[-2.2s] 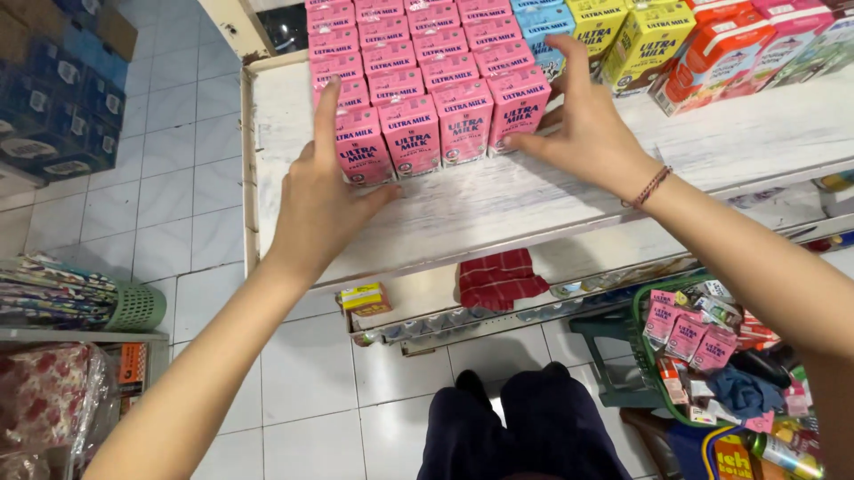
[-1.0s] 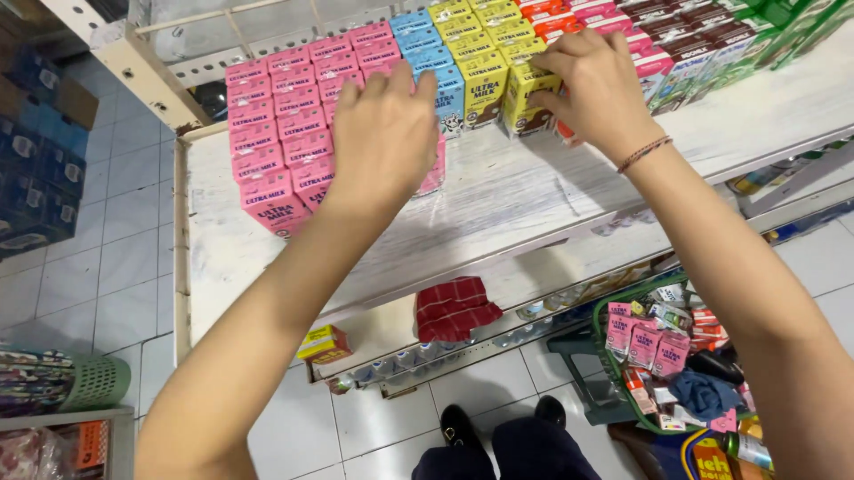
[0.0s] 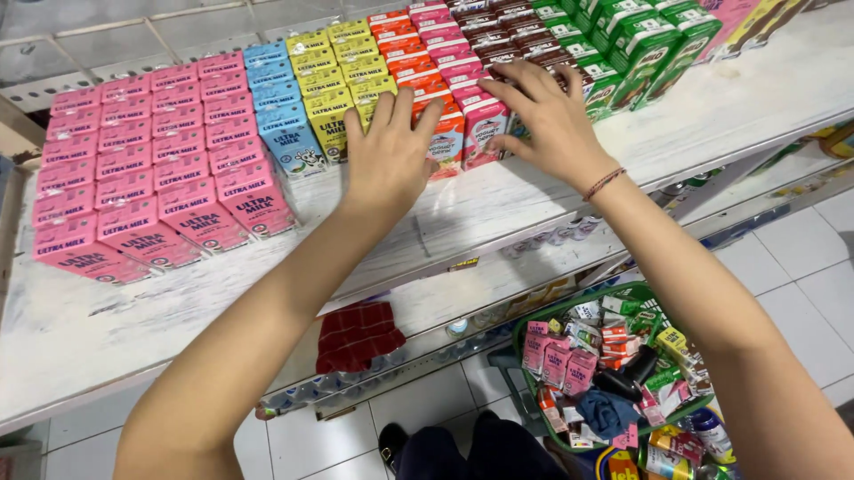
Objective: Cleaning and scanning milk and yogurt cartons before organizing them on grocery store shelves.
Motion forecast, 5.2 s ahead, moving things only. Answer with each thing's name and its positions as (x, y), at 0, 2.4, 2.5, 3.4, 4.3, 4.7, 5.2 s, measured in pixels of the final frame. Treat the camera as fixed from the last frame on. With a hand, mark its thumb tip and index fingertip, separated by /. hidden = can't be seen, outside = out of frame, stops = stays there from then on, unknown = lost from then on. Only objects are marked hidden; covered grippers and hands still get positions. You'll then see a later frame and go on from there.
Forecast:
pair of green Milo cartons: hidden (534, 6) (539, 4) (549, 1) outside (456, 116) (575, 177)
pair of green Milo cartons: hidden hidden outside outside (707, 22) (725, 115) (684, 111)
left hand: (429, 164)/(435, 101) outside outside (574, 4)/outside outside (559, 117)/(537, 39) (651, 166)/(615, 78)

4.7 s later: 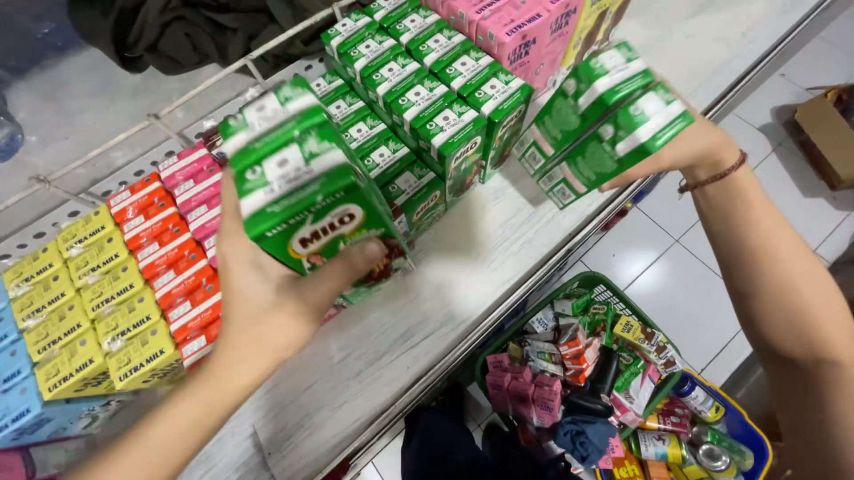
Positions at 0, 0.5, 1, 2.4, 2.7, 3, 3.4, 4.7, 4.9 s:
pair of green Milo cartons: (310, 193) (476, 208) (512, 147) (506, 160) (481, 167) stops
pair of green Milo cartons: (603, 127) (558, 121) (564, 102) (536, 147) hidden hidden hidden (494, 123) (494, 123)
blue cloth: (583, 439) (583, 439) (583, 439) (583, 439) (583, 439) (583, 439) (583, 439) (583, 439) (651, 415)
pink Ultra Milk carton: (612, 453) (612, 453) (612, 453) (612, 453) (612, 453) (612, 453) (612, 453) (686, 425) (730, 451)
left hand: (377, 248)/(303, 161) (524, 249)/(439, 157) (544, 189)/(459, 124) (559, 226)/(502, 153) (584, 302)/(548, 271) (567, 376)/(567, 344) (563, 371)/(565, 354) (631, 390)/(632, 382) (620, 425)/(652, 408)
right hand: (613, 187)/(588, 69) (576, 177)/(548, 79) (572, 164)/(551, 118) (556, 164)/(549, 163) unknown

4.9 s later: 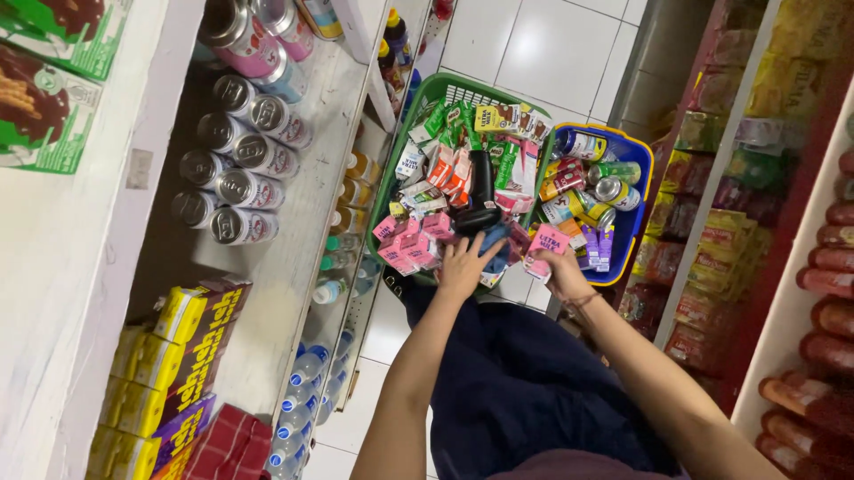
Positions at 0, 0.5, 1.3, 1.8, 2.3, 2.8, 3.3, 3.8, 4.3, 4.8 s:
blue cloth: (492, 248) (533, 261) (413, 326) (447, 446) outside outside outside outside outside outside
pink Ultra Milk carton: (546, 249) (530, 275) (449, 412) outside outside outside outside outside outside outside
left hand: (480, 268)/(496, 238) (541, 293)/(524, 236) (496, 409)/(474, 376) outside/(454, 463) outside outside outside outside outside outside/(284, 479)
right hand: (533, 255)/(533, 234) (555, 257)/(529, 244) (506, 329)/(448, 267) (474, 362)/(410, 319) outside/(342, 451) outside outside/(323, 443) (329, 479)/(309, 411) (387, 410)/(329, 383) (369, 403)/(344, 368)

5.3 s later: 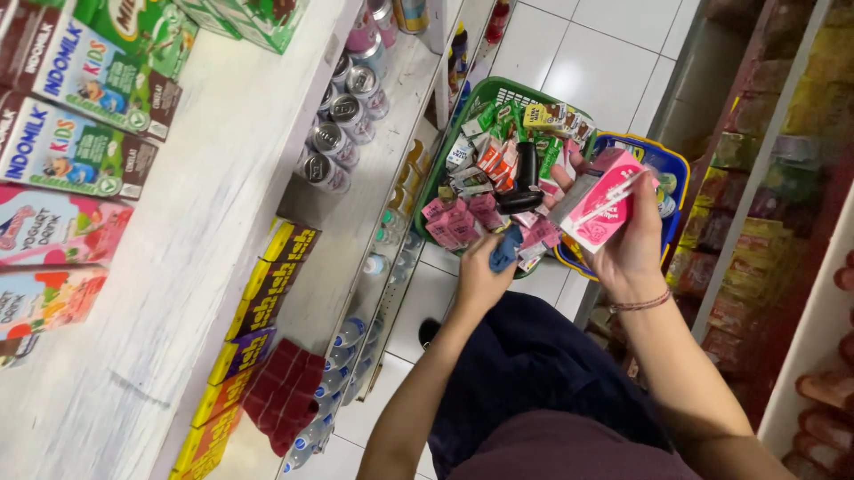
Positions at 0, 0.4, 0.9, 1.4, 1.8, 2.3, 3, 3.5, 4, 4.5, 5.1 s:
blue cloth: (506, 248) (493, 212) (500, 222) stops
pink Ultra Milk carton: (600, 200) (630, 217) (563, 201) (433, 289) (406, 324) (355, 389) (382, 450) (365, 453) (350, 474) (406, 383) (516, 257)
red checked cloth: (284, 395) (284, 395) (284, 395) (283, 383) (343, 431) (375, 467) outside outside outside (368, 441) (301, 326)
left hand: (512, 260)/(503, 236) (495, 254)/(497, 223) (428, 277)/(408, 259) (300, 389)/(257, 396) (396, 439)/(291, 417) outside/(342, 461) outside outside outside/(256, 456) (385, 444)/(338, 440) (338, 347)/(309, 331)
right hand: (649, 169)/(593, 154) (667, 203)/(629, 187) (591, 175)/(554, 174) (444, 258)/(419, 266) (400, 368)/(378, 351) (383, 398)/(343, 371) (375, 463)/(361, 414) (389, 440)/(349, 416) outside/(325, 435) (430, 390)/(401, 360) (548, 226)/(512, 224)

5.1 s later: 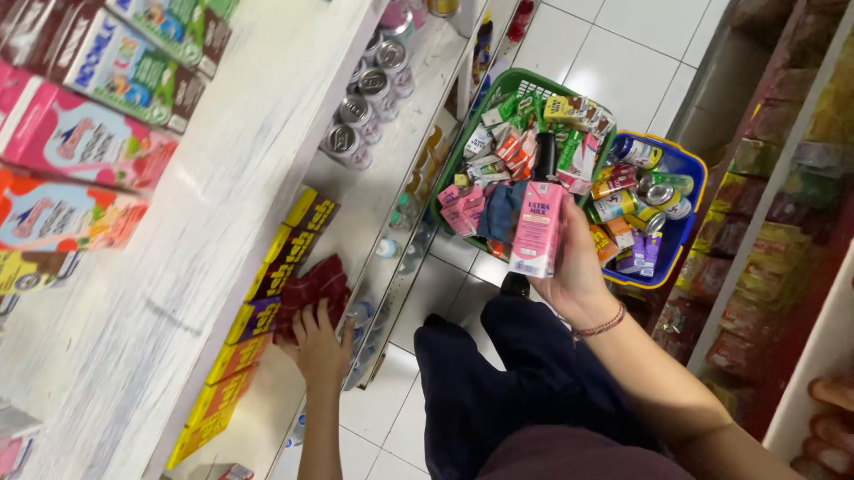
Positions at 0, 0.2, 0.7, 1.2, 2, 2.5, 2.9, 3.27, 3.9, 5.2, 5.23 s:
pink Ultra Milk carton: (538, 229) (599, 212) (715, 191) (738, 202) (707, 176) (597, 217) (577, 220) (579, 214) (562, 219) outside outside
black barcode scanner: (544, 157) (544, 157) (544, 157) (541, 162) (597, 263) (572, 349) (548, 370) (458, 283) (362, 213) (355, 221) (355, 221)
left hand: (349, 319)/(321, 300) (380, 283)/(358, 266) (550, 162)/(556, 154) (539, 153)/(536, 154) (592, 311)/(577, 295) (576, 407)/(558, 362) (562, 418)/(539, 377) (471, 312)/(435, 285) (385, 234)/(354, 210) outside outside
right hand: (574, 199)/(536, 197) (615, 197)/(578, 184) (717, 181)/(700, 169) (742, 192)/(724, 185) (719, 177)/(690, 139) (608, 216)/(577, 179) (583, 220)/(553, 183) (582, 212)/(563, 180) (566, 211)/(551, 195) outside outside

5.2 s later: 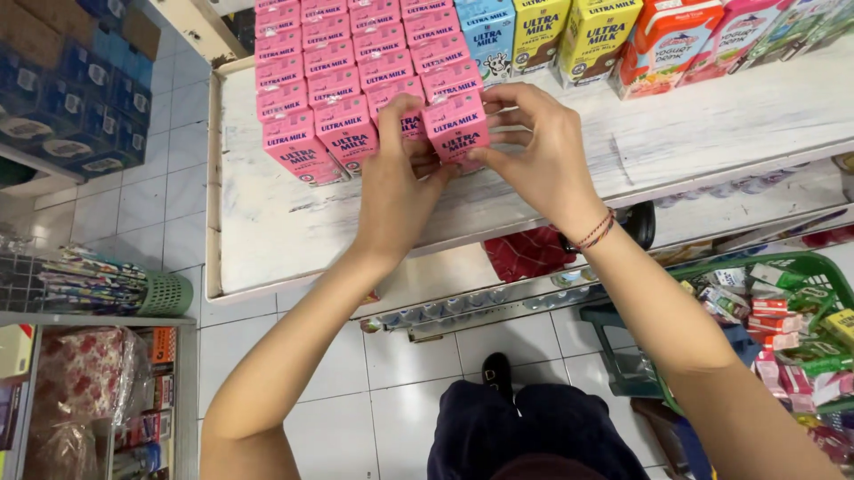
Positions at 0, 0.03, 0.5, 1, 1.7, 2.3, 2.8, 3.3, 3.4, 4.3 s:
pink Ultra Milk carton: (458, 129) (458, 129) (457, 131) (404, 150) stops
black barcode scanner: (630, 224) (630, 224) (630, 224) (630, 224) (630, 224) (630, 224) (655, 217) (635, 226) (662, 234) (681, 329)
pink Ultra Milk carton: (691, 314) (691, 314) (691, 314) (691, 314) (684, 308) (761, 318) (799, 337) (808, 330) (813, 324) (812, 301)
left hand: (456, 161)/(423, 105) (454, 161)/(420, 103) (454, 154)/(440, 115) (608, 300)/(597, 266) (672, 325)/(669, 304) (743, 333)/(724, 311) (678, 251)/(679, 224) (631, 248)/(633, 212) (667, 262)/(658, 224) (706, 363)/(674, 334)
right hand: (475, 150)/(483, 95) (474, 152)/(484, 94) (481, 155)/(487, 105) (632, 275)/(657, 239) (678, 326)/(693, 319) (773, 323)/(772, 306) (813, 333)/(796, 316) (824, 321)/(803, 309) (831, 316)/(812, 304) (829, 288)/(818, 276)

